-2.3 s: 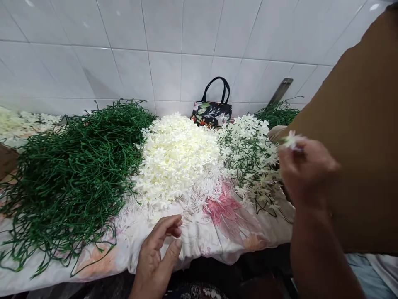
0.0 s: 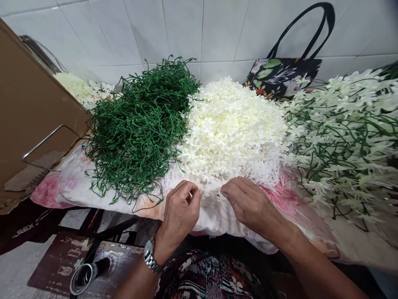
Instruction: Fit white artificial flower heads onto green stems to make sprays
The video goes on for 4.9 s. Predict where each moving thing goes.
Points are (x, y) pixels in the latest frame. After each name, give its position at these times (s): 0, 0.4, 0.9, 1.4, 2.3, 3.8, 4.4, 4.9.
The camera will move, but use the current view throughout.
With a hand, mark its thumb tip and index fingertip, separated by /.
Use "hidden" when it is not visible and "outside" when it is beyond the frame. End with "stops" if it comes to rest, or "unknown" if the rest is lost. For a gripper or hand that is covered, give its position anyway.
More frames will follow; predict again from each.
thin green stem: (152, 207) (152, 207) (152, 207) (152, 207) (152, 207) (194, 212) (211, 225) (213, 241)
white artificial flower head: (204, 192) (209, 197) (213, 199) (212, 205) (216, 210) (217, 234) (220, 234) (236, 224)
left hand: (196, 191)/(197, 199) (202, 195)/(205, 202) (206, 202)/(213, 207) (203, 203)/(208, 203) (214, 208)/(212, 212) (183, 221)/(184, 231) (211, 224)/(223, 219) (213, 216)/(214, 220)
right hand: (230, 191)/(223, 199) (223, 200)/(217, 200) (225, 199)/(217, 190) (224, 206)/(216, 194) (222, 209)/(216, 205) (221, 225)/(217, 229) (228, 228)/(220, 237) (243, 219)/(238, 222)

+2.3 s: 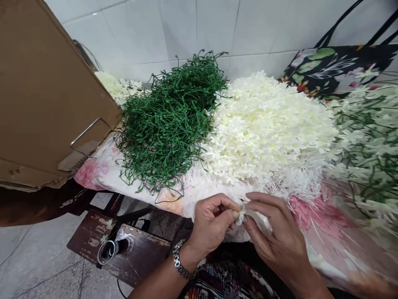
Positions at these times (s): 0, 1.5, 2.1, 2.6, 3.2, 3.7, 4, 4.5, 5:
thin green stem: (172, 200) (216, 212) (235, 228) (237, 245) (237, 242) (239, 247) (241, 250) (242, 257) (243, 252)
white artificial flower head: (241, 214) (243, 240) (249, 241) (267, 234) (249, 232) (250, 225) stops
left hand: (240, 212)/(238, 215) (205, 219)/(205, 229) (235, 227)/(249, 225) (238, 219)/(239, 224) (242, 224)/(242, 229) (242, 221)/(245, 232) (243, 220)/(245, 234) (241, 219)/(243, 233) (243, 220)/(245, 231)
right hand: (249, 214)/(244, 208) (250, 231)/(244, 234) (257, 236)/(248, 243) (276, 229)/(270, 231) (260, 230)/(251, 233) (261, 223)/(254, 226) (259, 222)/(254, 226) (258, 221)/(253, 225) (258, 221)/(252, 219)

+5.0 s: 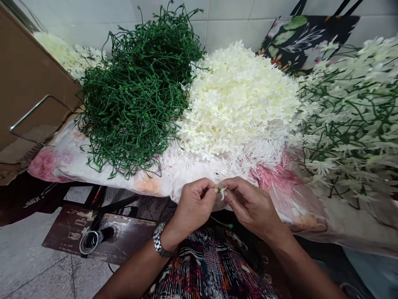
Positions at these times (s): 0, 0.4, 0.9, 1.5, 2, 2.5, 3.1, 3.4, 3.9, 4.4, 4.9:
thin green stem: (215, 218) (214, 215) (212, 213) (209, 193) (212, 191) (211, 189) (212, 192) (213, 197) (191, 185) (186, 168) (200, 160)
white artificial flower head: (221, 192) (216, 189) (215, 185) (213, 186) (216, 188) (214, 185) (228, 188) (205, 190) (180, 183) (186, 164) hidden
left hand: (215, 191)/(217, 199) (212, 188)/(212, 196) (210, 187)/(210, 197) (208, 187)/(212, 193) (208, 187)/(217, 190) (208, 184)/(216, 189) (205, 177)/(202, 178) (213, 195)/(210, 192) (199, 181)/(194, 186) (196, 167)/(194, 167) (196, 165)/(204, 165)
right hand: (227, 190)/(222, 189) (224, 188)/(220, 191) (221, 185)/(217, 190) (223, 186)/(220, 186) (224, 186)/(220, 190) (221, 183)/(218, 187) (225, 190)/(220, 185) (225, 197)/(215, 199) (231, 173)/(225, 175) (233, 167)/(229, 172) (236, 167)/(230, 168)

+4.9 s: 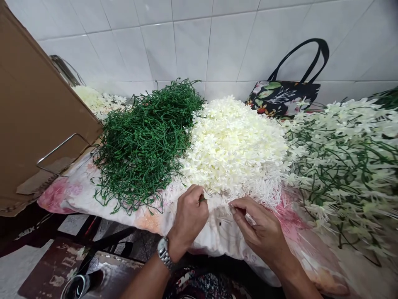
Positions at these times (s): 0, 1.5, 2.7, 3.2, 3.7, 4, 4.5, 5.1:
thin green stem: (202, 198) (200, 212) (203, 217) (204, 220) (202, 218) (206, 217) (218, 224) (215, 227)
white artificial flower head: hidden (203, 208) (202, 211) (204, 214) (202, 213) (204, 220) (207, 235) (214, 233)
white artificial flower head: (208, 194) (219, 204) (219, 217) (220, 218) (219, 216) (226, 220) (231, 226) (224, 225)
left hand: (198, 203)/(207, 203) (208, 207)/(217, 212) (221, 215)/(214, 218) (226, 218)/(216, 220) (219, 216)/(215, 217) (219, 224)/(224, 222) (221, 229)/(230, 231) (214, 230)/(218, 239)
right hand: (237, 210)/(231, 211) (228, 207)/(226, 207) (227, 216)/(221, 217) (225, 221)/(223, 224) (220, 226)/(219, 207) (229, 219)/(224, 220) (235, 224)/(233, 229) (229, 221)/(225, 228)

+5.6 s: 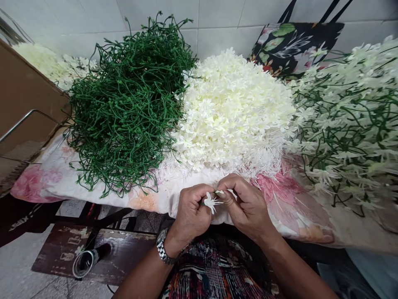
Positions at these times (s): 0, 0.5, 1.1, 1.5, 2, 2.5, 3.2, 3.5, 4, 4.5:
thin green stem: (211, 197) (207, 200) (209, 198) (210, 202) (211, 204) (206, 200) (207, 205) (206, 205) (204, 202) (208, 201)
white artificial flower head: (210, 203) (211, 200) (205, 201) (212, 204) (217, 205) (207, 201) (197, 205) (197, 203) (203, 200) (202, 202)
white artificial flower head: (218, 194) (218, 191) (217, 192) (219, 194) (219, 193) (218, 195) (214, 207) (213, 205) (214, 202) (219, 199)
left hand: (209, 202)/(214, 210) (208, 203)/(213, 209) (212, 200)/(208, 213) (204, 211)/(213, 211) (205, 210)/(209, 211) (207, 206)/(208, 213) (215, 212)/(203, 220) (218, 211)/(203, 221) (212, 209)/(210, 216) (215, 206)/(217, 210)
right hand: (221, 189)/(221, 196) (221, 189)/(218, 194) (228, 194)/(220, 194) (228, 195)/(221, 199) (228, 196)/(221, 198) (229, 197)/(224, 197) (223, 208)/(216, 211) (222, 205)/(216, 210) (221, 199)/(217, 206) (226, 196)/(223, 202)

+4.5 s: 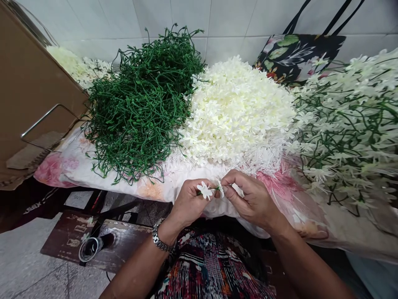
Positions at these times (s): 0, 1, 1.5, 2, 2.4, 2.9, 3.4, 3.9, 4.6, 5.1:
thin green stem: (210, 190) (243, 176) outside hidden hidden hidden hidden hidden hidden hidden
white artificial flower head: (205, 191) (241, 194) outside hidden hidden hidden hidden hidden hidden hidden
white artificial flower head: (220, 189) (264, 178) hidden hidden hidden hidden hidden hidden hidden hidden
white artificial flower head: hidden hidden (207, 185) (207, 185) (212, 187) (199, 185) (205, 193) (206, 194) (212, 191) (210, 188)
left hand: (216, 195)/(217, 199) (231, 198)/(233, 177) (212, 189)/(217, 183) (187, 181)/(194, 182) (205, 184)/(210, 191) (199, 183)/(196, 179) (210, 191)/(207, 187) (211, 192)/(208, 192) (195, 193)/(202, 190) (157, 185)/(164, 193)
right hand: (227, 185)/(224, 190) (267, 179)/(257, 176) outside unknown

